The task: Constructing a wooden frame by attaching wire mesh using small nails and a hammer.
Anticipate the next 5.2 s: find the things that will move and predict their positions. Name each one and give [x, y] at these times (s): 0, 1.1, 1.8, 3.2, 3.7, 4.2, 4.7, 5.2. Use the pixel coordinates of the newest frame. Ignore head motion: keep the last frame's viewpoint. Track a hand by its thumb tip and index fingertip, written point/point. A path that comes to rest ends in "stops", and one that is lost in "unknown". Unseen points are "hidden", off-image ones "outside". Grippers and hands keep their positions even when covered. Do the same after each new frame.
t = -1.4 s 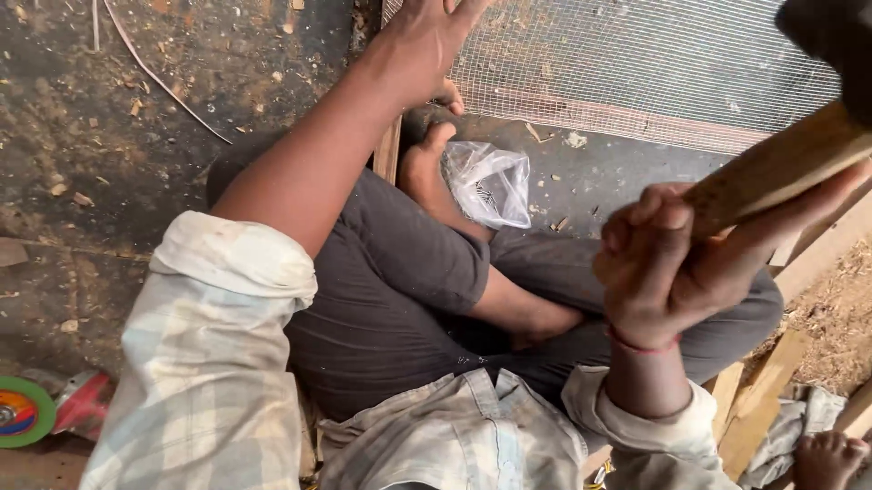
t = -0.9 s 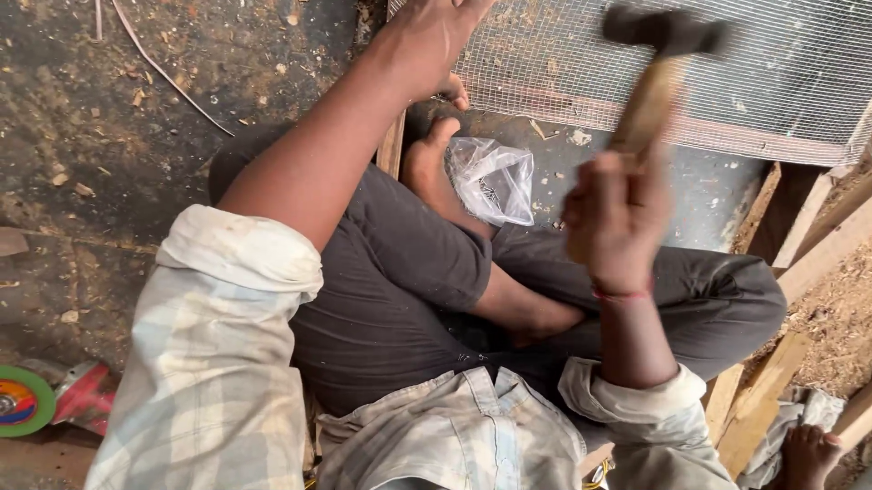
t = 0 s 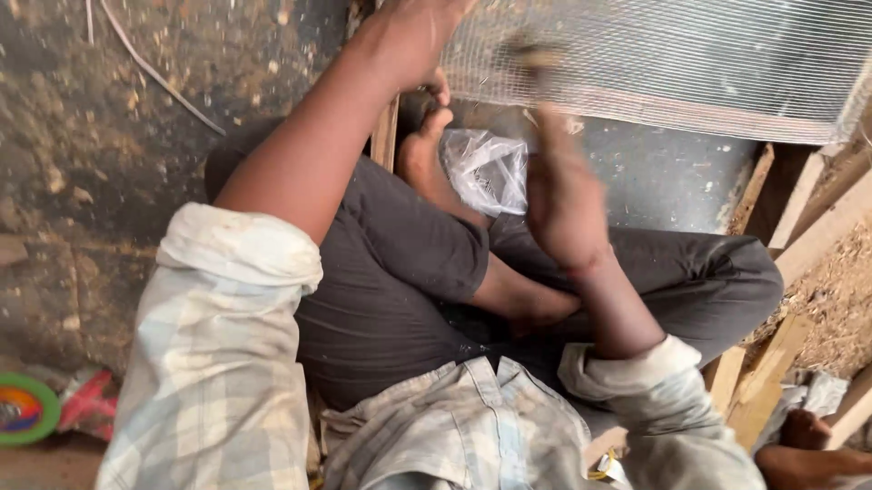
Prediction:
hammer with wooden handle: [548, 116] [647, 149] [634, 148] [530, 148] [518, 144] [520, 149] [523, 149] [476, 137]
left hand: [440, 87]/outside [520, 184]/[523, 181] unknown
right hand: [530, 168]/[544, 107] [623, 191]/[677, 133] [616, 190]/[665, 133] [530, 206]/[537, 144] [523, 203]/[533, 139] [521, 202]/[537, 142] [525, 203]/[542, 140] [484, 207]/[500, 133]

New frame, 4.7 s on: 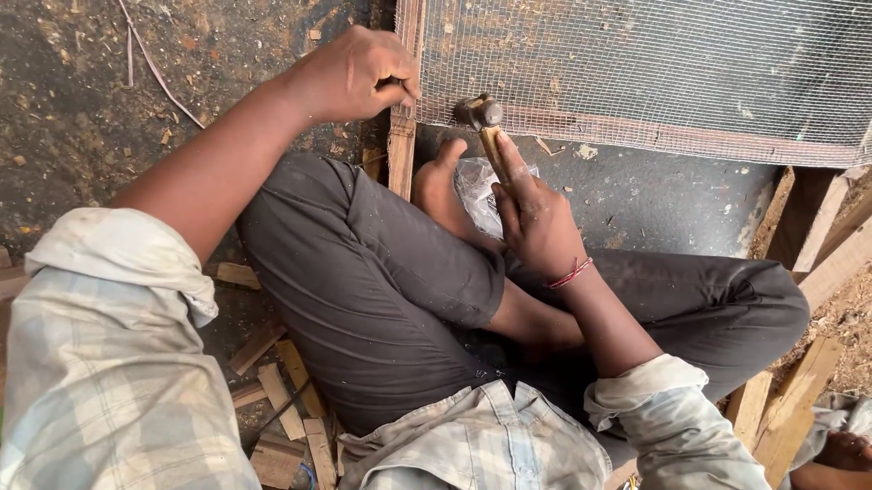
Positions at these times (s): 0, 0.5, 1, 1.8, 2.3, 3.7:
hammer with wooden handle: [490, 140] [438, 124] [416, 125] [521, 112] [572, 130] [471, 129]
left hand: [409, 90]/[408, 89] [399, 95]/[391, 60] [398, 96]/[385, 61] [424, 58]/[399, 36] [421, 55]/[399, 33] [422, 51]/[402, 48]
right hand: [496, 192]/[506, 130] [451, 191]/[457, 119] [450, 181]/[449, 110] [483, 203]/[484, 170] [501, 201]/[499, 176] [452, 194]/[461, 139]

